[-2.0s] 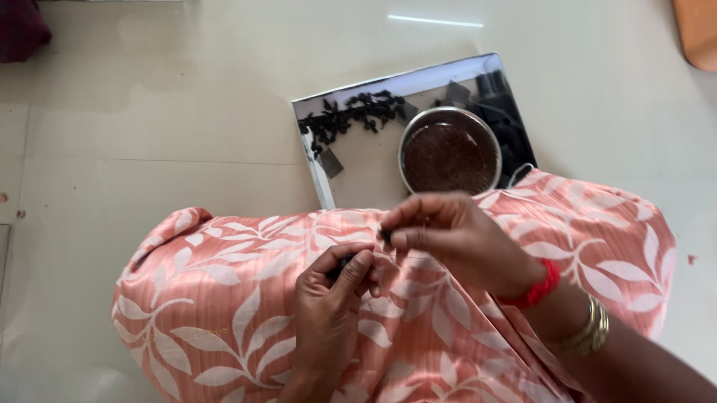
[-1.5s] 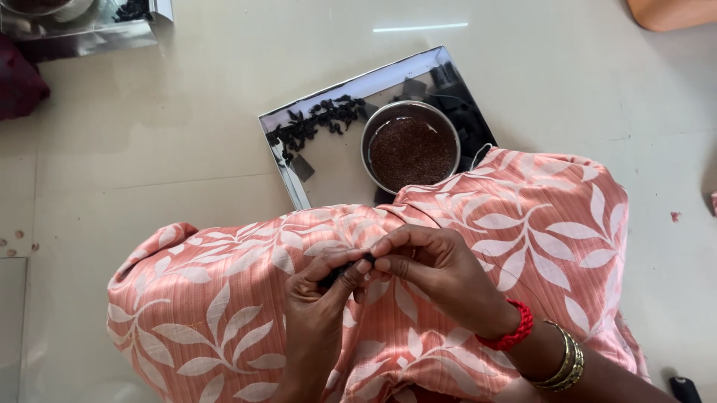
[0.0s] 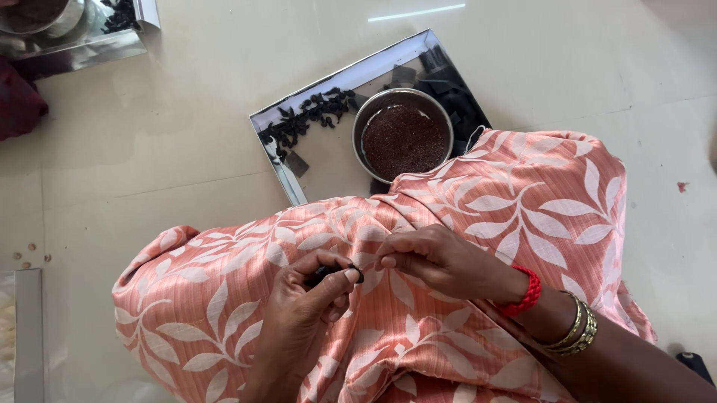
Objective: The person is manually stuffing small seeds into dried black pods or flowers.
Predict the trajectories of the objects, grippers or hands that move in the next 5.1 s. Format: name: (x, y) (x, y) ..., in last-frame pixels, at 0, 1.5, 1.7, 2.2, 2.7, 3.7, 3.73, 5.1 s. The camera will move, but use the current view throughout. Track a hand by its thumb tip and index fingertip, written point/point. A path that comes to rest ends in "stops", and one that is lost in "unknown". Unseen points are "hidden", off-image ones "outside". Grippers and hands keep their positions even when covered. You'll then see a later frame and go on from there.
bunch of black pods: (323, 275) (331, 272) (344, 278) (333, 269) stops
small black pod: (357, 275) (369, 258) (381, 275) (370, 255) (366, 268) (371, 260) (373, 260) hidden
left hand: (349, 274)/(350, 270) (359, 266)/(364, 259) (372, 276)/(375, 276) (362, 261)/(367, 258) (361, 268)/(363, 267) (367, 268)/(368, 265) (369, 269)/(370, 264) (352, 270)/(362, 261)
right hand: (386, 262)/(381, 264) (378, 313)/(369, 313) (385, 261)/(369, 255) (385, 302)/(371, 299) (404, 244)/(394, 241) (418, 264)/(403, 271) (414, 255)/(398, 256) (522, 182)/(496, 181)

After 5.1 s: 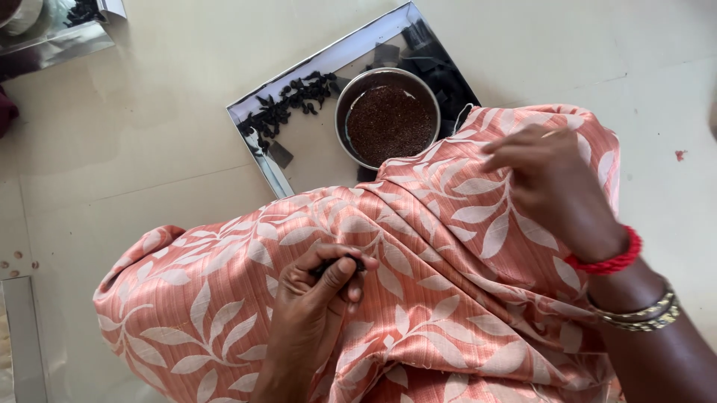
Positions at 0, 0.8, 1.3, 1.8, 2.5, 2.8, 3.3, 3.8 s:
bunch of black pods: (326, 268) (324, 269) (318, 274) (330, 278) (319, 265) (307, 260) (303, 254) (316, 248)
left hand: (342, 264)/(353, 254) (348, 259)/(353, 256) (338, 269)/(351, 258) (362, 277)/(372, 269) (331, 260)/(342, 248) (323, 257)/(330, 242) (336, 244)/(335, 242) (338, 241)/(345, 239)
right hand: (520, 164)/(492, 164) (372, 263)/(324, 242) (455, 216)/(420, 208) (400, 287)/(371, 235) (371, 279)/(331, 265) (428, 206)/(394, 203) (498, 171)/(483, 177) (292, 125)/(286, 125)

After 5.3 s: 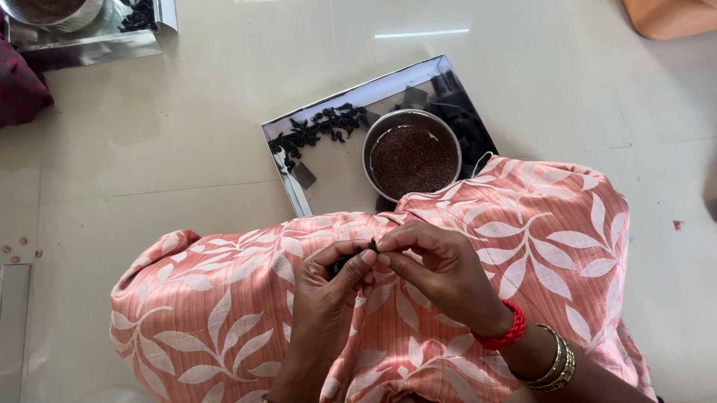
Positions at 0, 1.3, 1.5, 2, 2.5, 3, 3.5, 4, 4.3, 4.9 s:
bunch of black pods: (339, 264) (354, 268) (367, 275) (360, 269) (363, 273) (379, 280) (368, 273) (350, 271) (343, 270) (350, 280)
small black pod: (373, 246) (393, 256) (402, 272) (397, 256) (394, 269) (411, 284) (399, 259) (379, 250) hidden hidden
left hand: (363, 257)/(370, 247) (382, 259)/(387, 255) (395, 273)/(401, 267) (388, 263)/(389, 258) (388, 266)/(395, 264) (400, 280)/(402, 278) (395, 267)/(396, 266) (366, 258)/(377, 248) (359, 267)/(366, 258) (382, 270)/(384, 266)
right hand: (388, 262)/(380, 251) (398, 303)/(385, 302) (408, 256)/(394, 245) (423, 307)/(415, 308) (432, 239)/(421, 238) (406, 259)/(402, 255) (461, 267)/(446, 260) (411, 274)/(382, 259) (518, 222)/(488, 212) (451, 312)/(428, 300)

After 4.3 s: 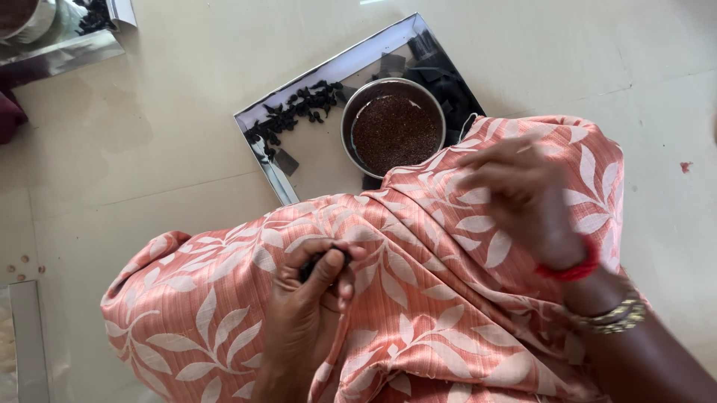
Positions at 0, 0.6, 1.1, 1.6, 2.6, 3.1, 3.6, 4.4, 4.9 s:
bunch of black pods: (314, 263) (320, 272) (327, 269) (335, 273) (319, 267) (326, 263) (276, 247) (316, 260) (319, 261)
small black pod: hidden hidden hidden hidden hidden hidden hidden (348, 237) (355, 253)
left hand: (330, 258)/(336, 248) (352, 259)/(355, 255) (346, 255)/(360, 239) (360, 262)/(376, 246) (347, 257)/(352, 258) (347, 252)/(354, 254) (293, 232)/(301, 227) (345, 248)/(349, 239) (347, 255)/(351, 252)
right hand: (496, 192)/(462, 186) (424, 295)/(400, 286) (386, 278)/(347, 272) (402, 287)/(365, 295) (409, 154)/(381, 149) (275, 151)/(274, 158) (278, 158)/(278, 158) (364, 254)/(355, 232) (372, 252)/(357, 222)

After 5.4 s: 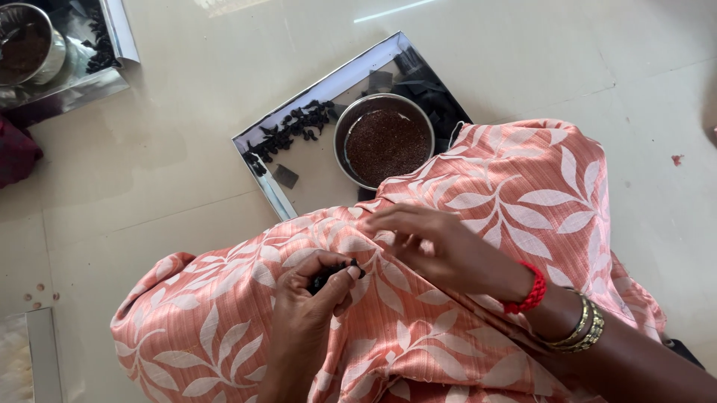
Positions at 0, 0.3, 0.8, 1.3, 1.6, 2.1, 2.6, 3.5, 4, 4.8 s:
bunch of black pods: (323, 278) (318, 281) (320, 275) (324, 279) (331, 278) (328, 276) (337, 283) (332, 283) (315, 282) (337, 284)
small black pod: (358, 270) (354, 274) (354, 258) (359, 269) (369, 257) (362, 252) (371, 273) (362, 266) hidden hidden
left hand: (351, 272)/(354, 268) (346, 275)/(349, 274) (347, 266)/(348, 262) (349, 270)/(353, 268) (359, 267)/(361, 258) (353, 264)/(352, 254) (367, 277)/(363, 274) (357, 275)/(360, 271) (339, 263)/(347, 258) (370, 276)/(375, 265)
right hand: (387, 251)/(364, 229) (383, 264)/(381, 268) (385, 305)/(374, 313) (395, 235)/(389, 239) (376, 309)/(368, 311) (383, 316)/(384, 314) (401, 234)/(394, 232) (416, 283)/(409, 297) (378, 269)/(339, 250) (412, 258)/(387, 219)

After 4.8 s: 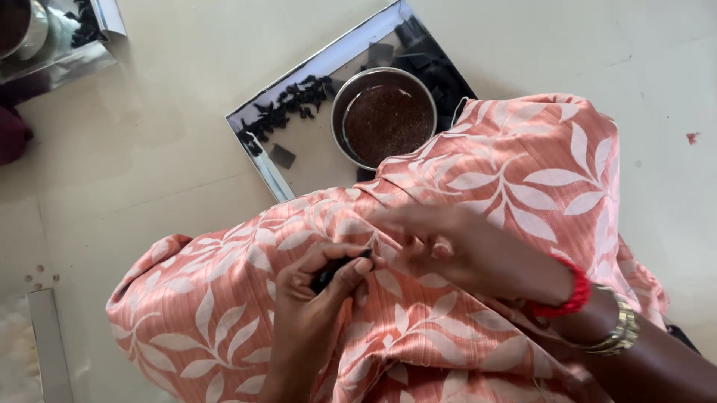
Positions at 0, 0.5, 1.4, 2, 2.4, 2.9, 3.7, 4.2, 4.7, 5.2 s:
bunch of black pods: (328, 273) (311, 277) (313, 276) (304, 279) (309, 279) (309, 275) (261, 255) (298, 271) (298, 283) (304, 287)
small black pod: hidden hidden hidden hidden hidden hidden (292, 204) (325, 248) (337, 269) (337, 273)
left hand: (362, 265)/(368, 253) (340, 264)/(350, 257) (347, 264)/(352, 261) (322, 275)/(330, 262) (343, 264)/(346, 258) (332, 263)/(336, 263) (278, 236)/(287, 229) (321, 257)/(329, 244) (324, 272)/(333, 266) (332, 277)/(336, 278)
right hand: (407, 245)/(379, 206) (431, 197)/(415, 191) (362, 268)/(314, 243) (440, 216)/(408, 206) (495, 199)/(476, 201) (315, 117)/(309, 119) (302, 203)/(293, 202) (335, 260)/(327, 253) (349, 267)/(330, 253) (381, 259)/(378, 260)

